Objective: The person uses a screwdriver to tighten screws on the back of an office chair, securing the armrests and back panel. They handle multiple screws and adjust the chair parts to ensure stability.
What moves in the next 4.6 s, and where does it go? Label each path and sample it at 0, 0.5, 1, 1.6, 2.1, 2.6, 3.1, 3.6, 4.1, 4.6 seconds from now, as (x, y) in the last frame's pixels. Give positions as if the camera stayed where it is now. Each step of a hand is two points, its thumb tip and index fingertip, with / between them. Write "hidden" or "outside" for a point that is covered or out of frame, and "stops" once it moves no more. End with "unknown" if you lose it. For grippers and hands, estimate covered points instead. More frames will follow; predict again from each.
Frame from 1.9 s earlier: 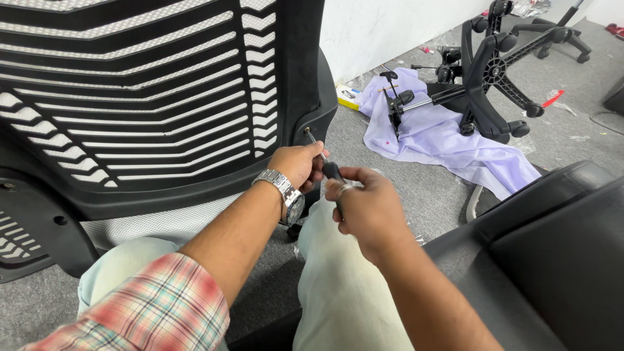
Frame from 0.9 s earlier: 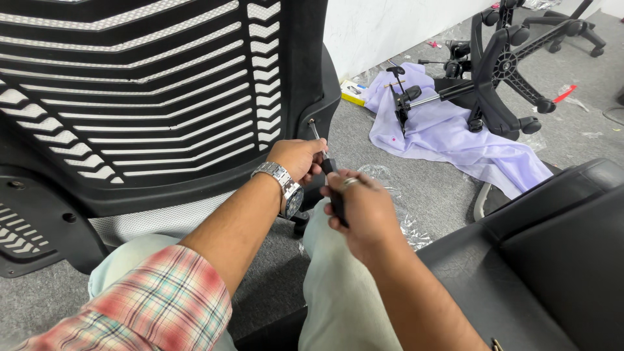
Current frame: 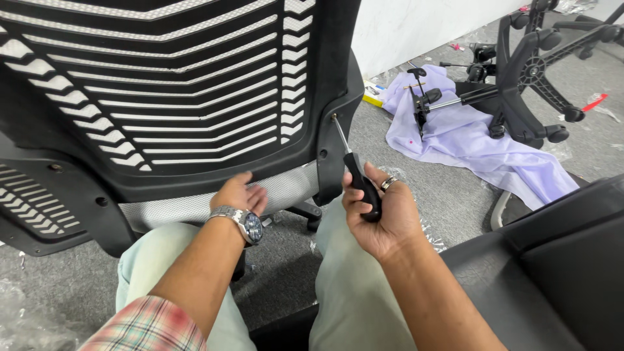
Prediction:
black-handled screwdriver: (355, 168) (342, 185) (337, 189) (371, 196) (384, 197) (360, 200) (346, 195) (328, 203) (297, 234) (288, 239)
black and white office chair: (195, 117) (188, 119) (202, 115) (207, 124) (210, 137) (213, 118) (223, 109) (235, 112) (233, 111) (246, 110)
left hand: (247, 172)/(249, 182) (220, 152)/(220, 174) (218, 135)/(247, 170) (236, 154)/(252, 157) (229, 149)/(251, 161) (240, 153)/(254, 167) (225, 167)/(227, 174) (170, 183)/(171, 189) (91, 160)/(125, 167) (118, 169)/(155, 199)
right hand: (370, 165)/(355, 173) (344, 193)/(341, 188) (341, 198)/(339, 195) (375, 200)/(371, 196) (387, 207)/(383, 198) (363, 210)/(359, 201) (348, 210)/(347, 198) (330, 219)/(334, 208) (302, 254)/(304, 235) (295, 255)/(297, 240)

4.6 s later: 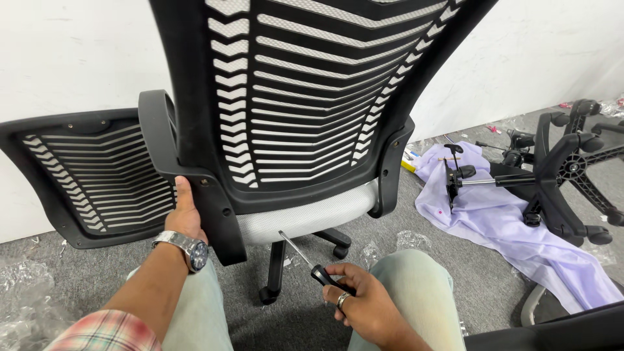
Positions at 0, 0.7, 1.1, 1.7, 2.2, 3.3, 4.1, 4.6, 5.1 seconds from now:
black-handled screwdriver: (319, 273) (301, 250) (288, 253) (274, 235) (272, 231) (271, 228) (272, 227) (273, 226) (282, 228)
black and white office chair: (297, 141) (299, 142) (300, 142) (309, 144) (308, 142) (308, 142) (308, 142) (310, 141) (320, 144)
left hand: (178, 176)/(198, 207) (197, 178)/(222, 192) (200, 172)/(222, 200) (212, 177)/(222, 203) (214, 174)/(221, 202) (214, 170)/(223, 198) (216, 169)/(226, 193) (217, 170)/(229, 194) (232, 177)/(242, 194)
right hand: (325, 292)/(326, 275) (313, 279)/(310, 248) (293, 290)/(297, 254) (281, 272)/(286, 230) (275, 259)/(285, 227) (275, 254)/(280, 228) (271, 257)/(289, 241) (273, 245)/(288, 230) (283, 250)/(302, 228)

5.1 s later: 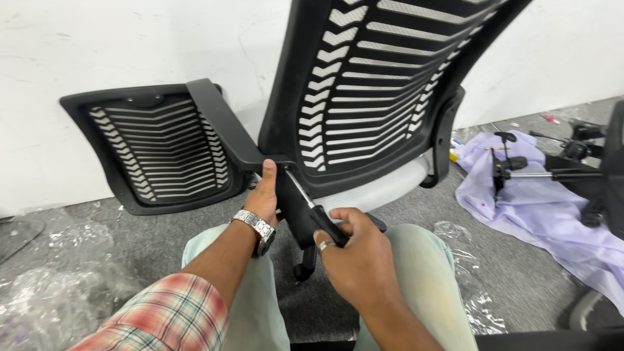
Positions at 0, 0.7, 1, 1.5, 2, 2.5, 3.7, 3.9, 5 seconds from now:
black-handled screwdriver: (318, 214) (319, 213) (323, 208) (321, 205) (324, 202) (325, 199) (326, 195) (325, 196) (315, 209)
left hand: (266, 161)/(272, 179) (264, 166)/(281, 184) (261, 168)/(277, 185) (262, 165)/(278, 180) (267, 164)/(280, 177) (270, 165)/(276, 180) (277, 170)/(279, 177) (277, 170)/(280, 178) (254, 162)/(275, 178)
right hand: (318, 235)/(337, 215) (324, 241)/(338, 235) (328, 233)/(342, 226) (329, 219)/(329, 220) (327, 227)/(338, 206) (328, 219)/(338, 208) (333, 213)/(335, 193) (329, 212)/(337, 198) (324, 218)/(323, 214)

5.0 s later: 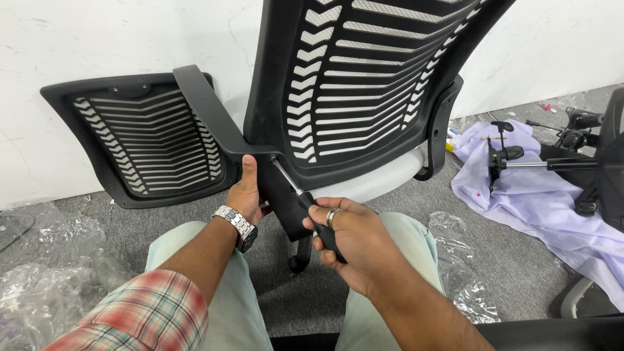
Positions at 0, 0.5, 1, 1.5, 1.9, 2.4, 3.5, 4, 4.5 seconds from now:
right hand: (316, 211)/(315, 207) (309, 228)/(321, 218) (321, 205)/(315, 213) (314, 215)/(328, 217) (310, 207)/(309, 221) (309, 226)/(319, 210) (300, 216)/(304, 211) (305, 207)/(298, 210) (308, 203)/(302, 212)

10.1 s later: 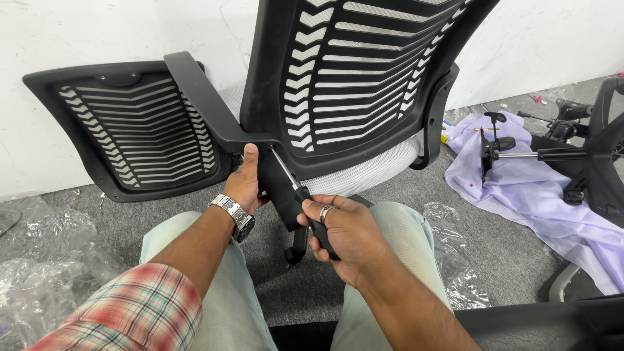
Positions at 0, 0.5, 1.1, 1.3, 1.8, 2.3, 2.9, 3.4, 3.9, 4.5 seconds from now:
black-handled screwdriver: (304, 197) (304, 196) (304, 196) (303, 196) (304, 195) (304, 195) (303, 195) (338, 208) (380, 222) (400, 235)
black and white office chair: (334, 113) (335, 113) (334, 114) (334, 114) (335, 115) (335, 113) (336, 113) (330, 112) (320, 106) (308, 107)
left hand: (248, 144)/(265, 163) (248, 144)/(266, 164) (248, 143)/(265, 164) (248, 144)/(265, 163) (248, 144)/(262, 165) (248, 143)/(263, 164) (249, 143)/(262, 163) (240, 137)/(258, 173) (197, 117)/(212, 150) (173, 109)/(190, 149)
right hand: (307, 204)/(306, 205) (309, 202)/(306, 205) (312, 199)/(303, 203) (312, 199)/(304, 206) (313, 196)/(309, 204) (314, 195)/(310, 205) (313, 196)/(308, 207) (347, 209)/(343, 219) (388, 223)/(383, 234) (407, 238)/(399, 248)

